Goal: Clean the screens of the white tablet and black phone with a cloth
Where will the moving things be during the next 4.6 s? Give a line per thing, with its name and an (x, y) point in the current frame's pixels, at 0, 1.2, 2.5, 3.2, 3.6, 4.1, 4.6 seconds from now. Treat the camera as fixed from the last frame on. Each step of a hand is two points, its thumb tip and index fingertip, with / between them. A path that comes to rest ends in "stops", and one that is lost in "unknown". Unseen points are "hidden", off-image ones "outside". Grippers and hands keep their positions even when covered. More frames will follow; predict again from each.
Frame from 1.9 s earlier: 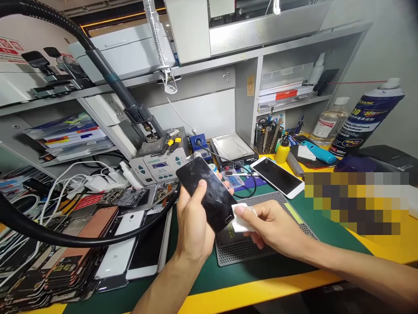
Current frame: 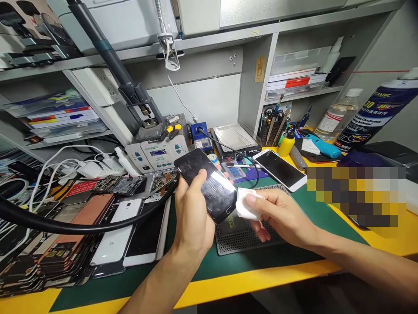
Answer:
small white cloth: (248, 203) (230, 223) (236, 215) (245, 203) (248, 202) (255, 193) (253, 193)
left hand: (210, 168)/(206, 160) (196, 167)/(219, 162) (209, 169)/(207, 159) stops
right hand: (245, 196)/(255, 221) (219, 228)/(236, 252) (227, 218)/(240, 243) (235, 202)/(247, 228) (235, 202)/(248, 228) (245, 189)/(253, 216) (245, 199)/(252, 215)

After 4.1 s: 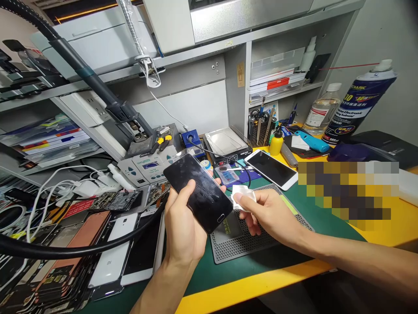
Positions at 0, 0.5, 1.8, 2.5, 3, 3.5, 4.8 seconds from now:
small white cloth: (243, 197) (240, 198) (234, 199) (226, 209) (227, 207) (227, 206) (241, 201)
left hand: (195, 177)/(194, 167) (194, 177)/(194, 167) (195, 176)/(191, 165) (201, 179)/(194, 166) (204, 179)/(197, 169) (201, 178)/(195, 167) (199, 176)/(195, 162)
right hand: (232, 195)/(244, 221) (233, 205)/(242, 220) (225, 212)/(238, 225) (217, 220)/(229, 225) (220, 218)/(229, 214) (221, 216)/(225, 205) (229, 212)/(238, 210)

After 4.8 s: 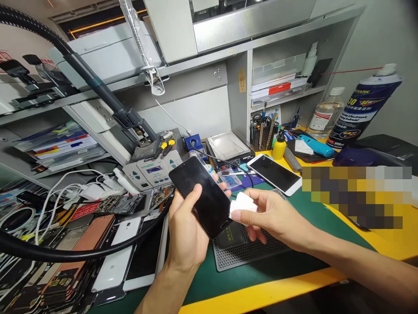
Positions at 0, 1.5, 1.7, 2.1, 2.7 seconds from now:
small white cloth: (243, 207) (246, 210) (246, 210) (244, 209) (238, 215)
left hand: (201, 181)/(197, 167) (203, 182)/(201, 165) (203, 182)/(204, 166) (210, 188)/(209, 170) (206, 193)/(202, 178)
right hand: (231, 218)/(240, 216) (235, 221)/(245, 220) (235, 220)/(245, 220) (233, 216)/(241, 219) (225, 218)/(238, 230)

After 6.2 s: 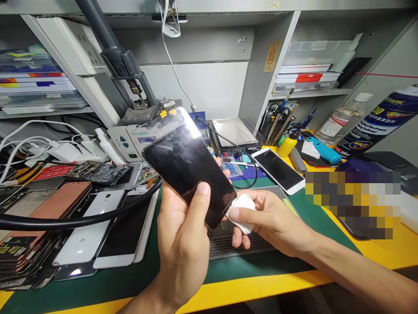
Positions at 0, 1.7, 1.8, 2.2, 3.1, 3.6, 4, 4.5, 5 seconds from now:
black phone: (191, 172) hidden (200, 177) (204, 179) (208, 181) stops
small white cloth: (242, 212) (250, 219) (251, 220) (254, 221) (253, 222) (253, 222) (253, 220) (252, 220) (247, 219)
right hand: (230, 213)/(227, 218) (227, 215)/(237, 227) (228, 214)/(240, 226) (230, 217)/(241, 230) (229, 215)/(243, 232) (232, 216)/(245, 231) (230, 215)/(247, 230) (229, 215)/(246, 228) (233, 236)/(240, 227)

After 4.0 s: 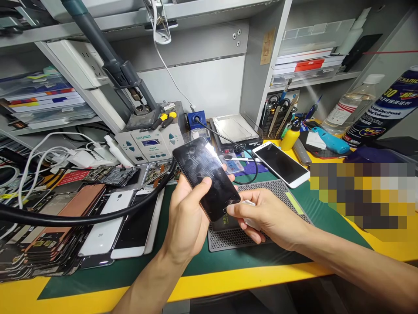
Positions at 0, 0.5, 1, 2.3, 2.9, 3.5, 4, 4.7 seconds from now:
black phone: (206, 179) (207, 179) (204, 178) (200, 170) (200, 170) (205, 172) stops
small white cloth: (250, 214) (249, 213) (244, 212) (255, 206) (256, 205) (255, 211) stops
left hand: (214, 174)/(207, 153) (215, 174)/(207, 155) (210, 173)/(206, 156) (227, 199)/(199, 154) (233, 201)/(198, 154) (235, 204)/(206, 158) (237, 205)/(210, 162) (234, 205)/(210, 163)
right hand: (228, 209)/(244, 223) (227, 209)/(243, 221) (229, 228)/(237, 220) (237, 197)/(246, 209) (238, 193)/(245, 207) (235, 201)/(242, 217) (237, 203)/(242, 217) (236, 205)/(240, 218)

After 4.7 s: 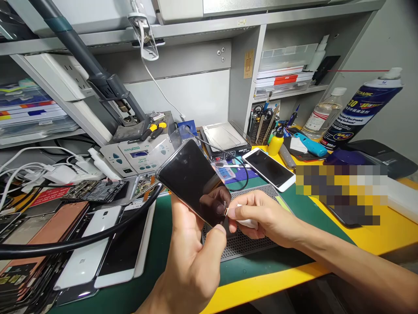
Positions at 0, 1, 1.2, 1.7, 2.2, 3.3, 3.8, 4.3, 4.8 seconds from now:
black phone: (195, 182) (190, 182) (191, 182) (192, 182) (192, 182) (198, 186) (193, 189) (198, 193) (201, 195)
small white cloth: (246, 219) (245, 219) (244, 220) (245, 220) (246, 220) (246, 223) (257, 187) (231, 212) (222, 212)
left hand: (226, 215)/(200, 174) (219, 217)/(192, 171) (220, 216)/(197, 173) (221, 217)/(192, 168) (216, 214)/(189, 165) (196, 203)/(195, 163) (186, 180)/(203, 168) (179, 176)/(209, 173) (184, 177)/(208, 166)
right hand: (229, 215)/(233, 227) (227, 218)/(231, 230) (228, 217)/(231, 231) (227, 217)/(232, 230) (227, 217)/(233, 231) (223, 212)/(230, 235) (243, 192)/(239, 188) (220, 217)/(221, 216) (213, 230)/(216, 199)

